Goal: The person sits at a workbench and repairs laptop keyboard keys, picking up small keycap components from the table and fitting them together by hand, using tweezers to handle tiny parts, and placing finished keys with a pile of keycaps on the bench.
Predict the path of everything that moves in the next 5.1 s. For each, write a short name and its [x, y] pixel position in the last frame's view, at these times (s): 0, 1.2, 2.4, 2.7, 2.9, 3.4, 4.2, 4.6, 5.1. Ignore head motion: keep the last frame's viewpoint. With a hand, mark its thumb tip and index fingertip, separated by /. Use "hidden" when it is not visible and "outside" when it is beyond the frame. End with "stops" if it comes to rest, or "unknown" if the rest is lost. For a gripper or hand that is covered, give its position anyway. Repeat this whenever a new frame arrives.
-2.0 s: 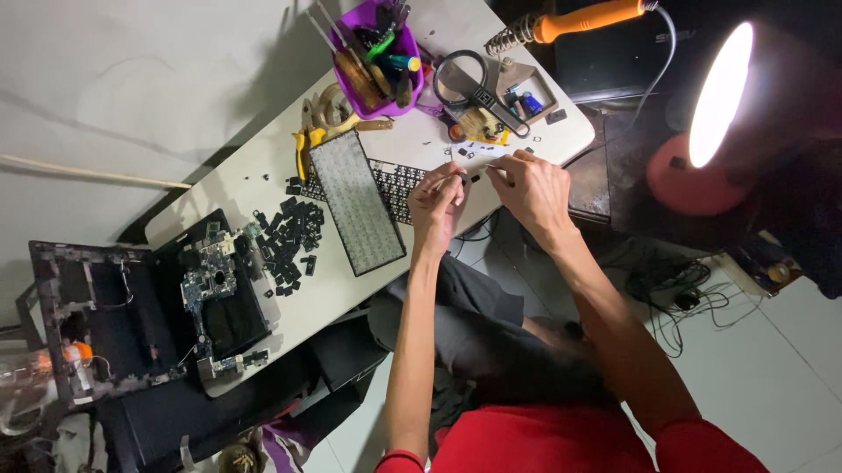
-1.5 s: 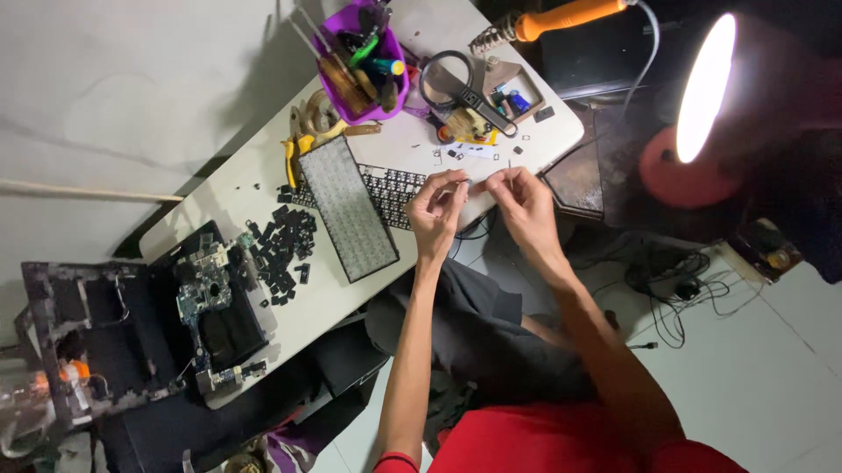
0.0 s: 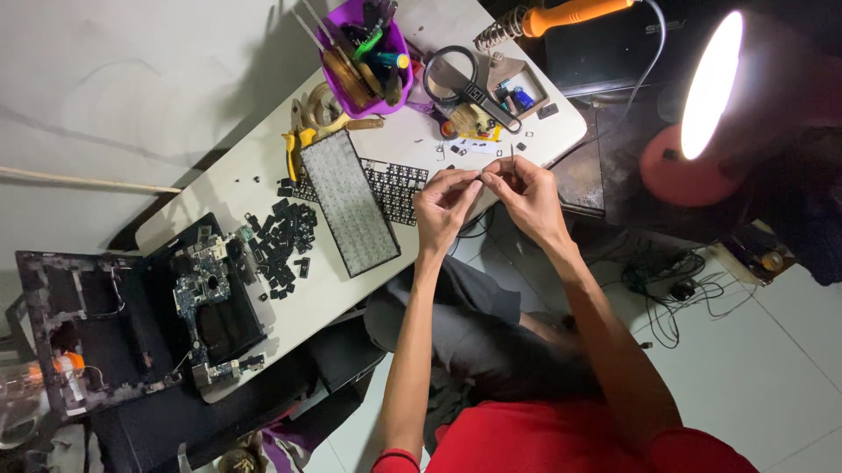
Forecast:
small orange-handled screwdriver: [513, 173] [519, 187] [517, 186] [520, 183] [518, 185] [477, 135] [438, 168] stops
small black keycap: [479, 176] [482, 176] [480, 177] [479, 178] [477, 177] hidden hidden hidden [484, 159]
left hand: [481, 183]/[479, 174] [480, 183]/[479, 173] [480, 183]/[480, 175] [480, 182]/[478, 175] [479, 182]/[476, 175] [462, 189]/[454, 190] [455, 185]/[449, 177] [469, 176]/[467, 168] [486, 167]/[481, 158]
right hand: [481, 176]/[485, 173] [485, 182]/[492, 173] [491, 182]/[490, 173] [496, 178]/[494, 176] [489, 182]/[492, 177] [436, 148]/[437, 139] [376, 149]/[374, 140] [480, 170]/[486, 158] [505, 172]/[514, 159]

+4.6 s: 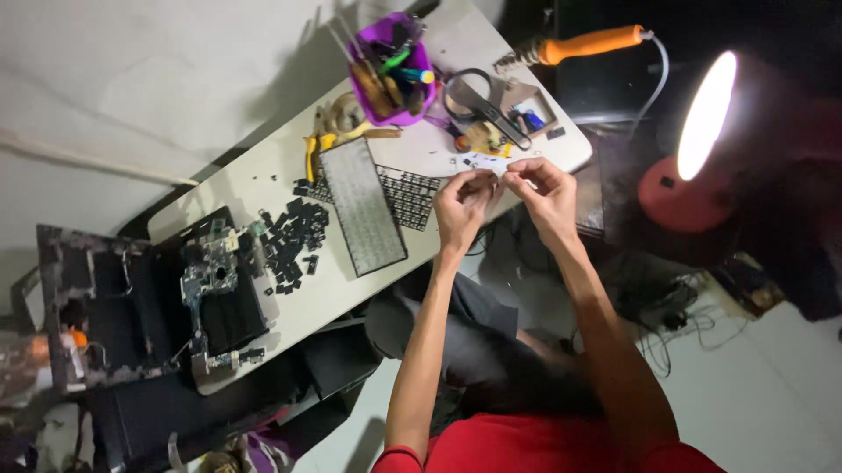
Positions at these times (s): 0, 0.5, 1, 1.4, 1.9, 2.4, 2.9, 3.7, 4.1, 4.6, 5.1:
tiny plastic key hinge clip: hidden [527, 168] [527, 167] [528, 167] [527, 169] [530, 168] [519, 173] [519, 182] [518, 183] [517, 184] [528, 185]
left hand: [494, 183]/[493, 175] [511, 175]/[507, 166] [513, 177]/[510, 170] [514, 179]/[511, 171] [514, 181]/[511, 173] [513, 182]/[512, 175] [514, 183]/[514, 175] [511, 184]/[514, 171] stops
right hand: [504, 178]/[511, 168] [528, 182]/[536, 171] [530, 181]/[531, 174] [528, 180]/[532, 174] [526, 182]/[531, 176] [529, 179]/[532, 170] [524, 185]/[522, 171] [530, 187]/[524, 176] [526, 186]/[522, 177] [527, 188]/[524, 179] [532, 184]/[532, 178]

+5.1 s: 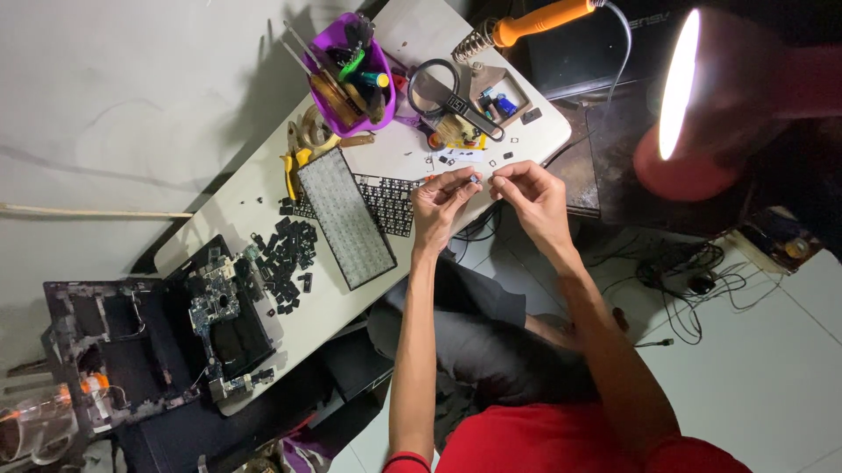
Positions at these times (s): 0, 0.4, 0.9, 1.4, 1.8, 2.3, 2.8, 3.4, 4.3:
tiny plastic key hinge clip: [492, 181] [486, 181] [479, 182] [480, 181] [481, 182] [482, 182] [477, 181] [491, 177] [475, 181]
right hand: [496, 180]/[496, 173] [495, 180]/[498, 176] [483, 186]/[490, 175] [482, 186]/[489, 173] [484, 185]/[490, 173] [489, 184]/[492, 175] [478, 182]/[482, 178] [489, 179]/[496, 175] [475, 183]/[478, 179]

